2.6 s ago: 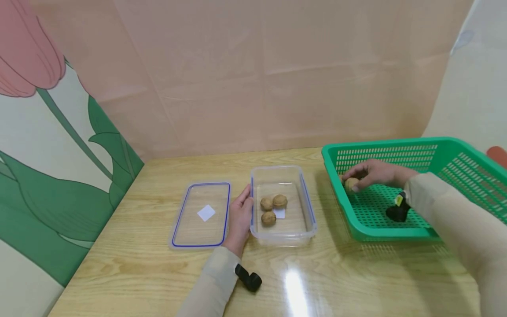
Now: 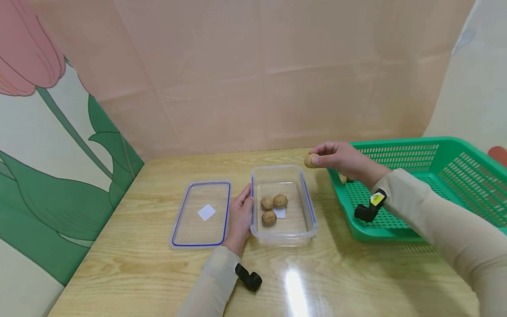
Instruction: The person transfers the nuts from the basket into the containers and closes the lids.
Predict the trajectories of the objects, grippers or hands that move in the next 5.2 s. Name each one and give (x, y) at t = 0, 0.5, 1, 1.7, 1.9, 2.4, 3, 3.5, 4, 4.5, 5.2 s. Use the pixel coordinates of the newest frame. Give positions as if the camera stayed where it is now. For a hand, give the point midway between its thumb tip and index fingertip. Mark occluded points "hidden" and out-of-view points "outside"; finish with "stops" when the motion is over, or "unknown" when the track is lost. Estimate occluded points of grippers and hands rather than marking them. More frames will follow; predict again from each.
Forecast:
large walnut: (311, 161) (294, 168) (275, 179) (261, 196) (260, 200) (261, 205) stops
right hand: (321, 158) (303, 165) (284, 176) (268, 196) (267, 200) (268, 206) (276, 185) (300, 165) (325, 153) (351, 153) (356, 166)

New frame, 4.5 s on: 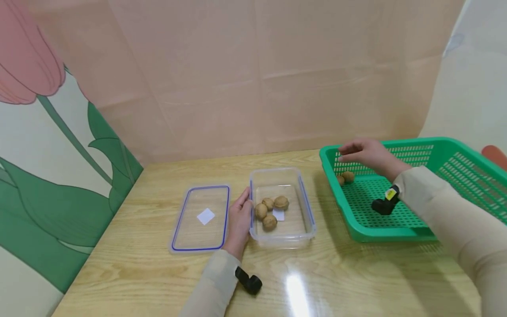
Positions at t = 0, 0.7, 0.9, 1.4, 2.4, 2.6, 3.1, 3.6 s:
small walnut: (349, 177) (349, 177) (349, 177) (350, 182) (355, 169) (354, 165) (347, 156) (337, 151)
right hand: (348, 155) (353, 167) (354, 172) (354, 183) (360, 170) (360, 164) (353, 155) (343, 151)

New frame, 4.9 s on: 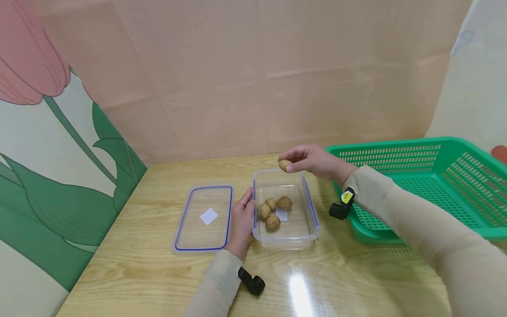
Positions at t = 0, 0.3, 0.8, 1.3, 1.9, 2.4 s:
small walnut: (285, 165) (272, 175) (264, 190) (263, 196) stops
right hand: (293, 165) (279, 175) (270, 192) (269, 196) (269, 194) (272, 173)

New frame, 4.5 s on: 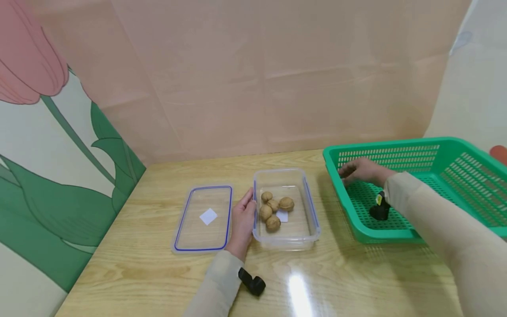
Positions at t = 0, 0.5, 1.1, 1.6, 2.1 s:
small walnut: (345, 182) (344, 182) (339, 164) (330, 145) (301, 155)
right hand: (349, 179) (348, 180) (345, 164) (336, 145) (307, 155)

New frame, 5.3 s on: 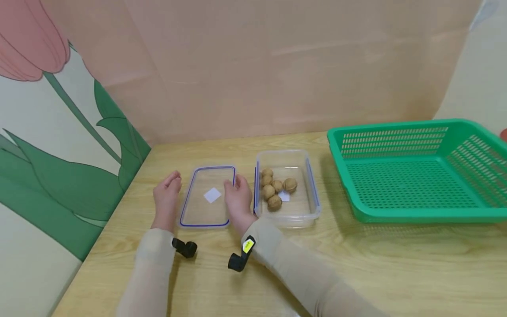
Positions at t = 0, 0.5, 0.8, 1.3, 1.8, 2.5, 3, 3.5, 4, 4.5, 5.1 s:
clear plastic lid with blue rim: (208, 196) (210, 197) (208, 197) (200, 192) (228, 174) (287, 163) (292, 152) (292, 156) (286, 168) (286, 173) (287, 182)
left hand: (187, 175) (193, 187) (191, 188) (181, 181) (202, 170) (257, 160) (261, 159) (261, 170) (256, 172) (265, 185) (268, 190)
right hand: (241, 177) (244, 184) (243, 187) (239, 180) (268, 163) (335, 156) (338, 153) (346, 155) (332, 166) (328, 176) (327, 183)

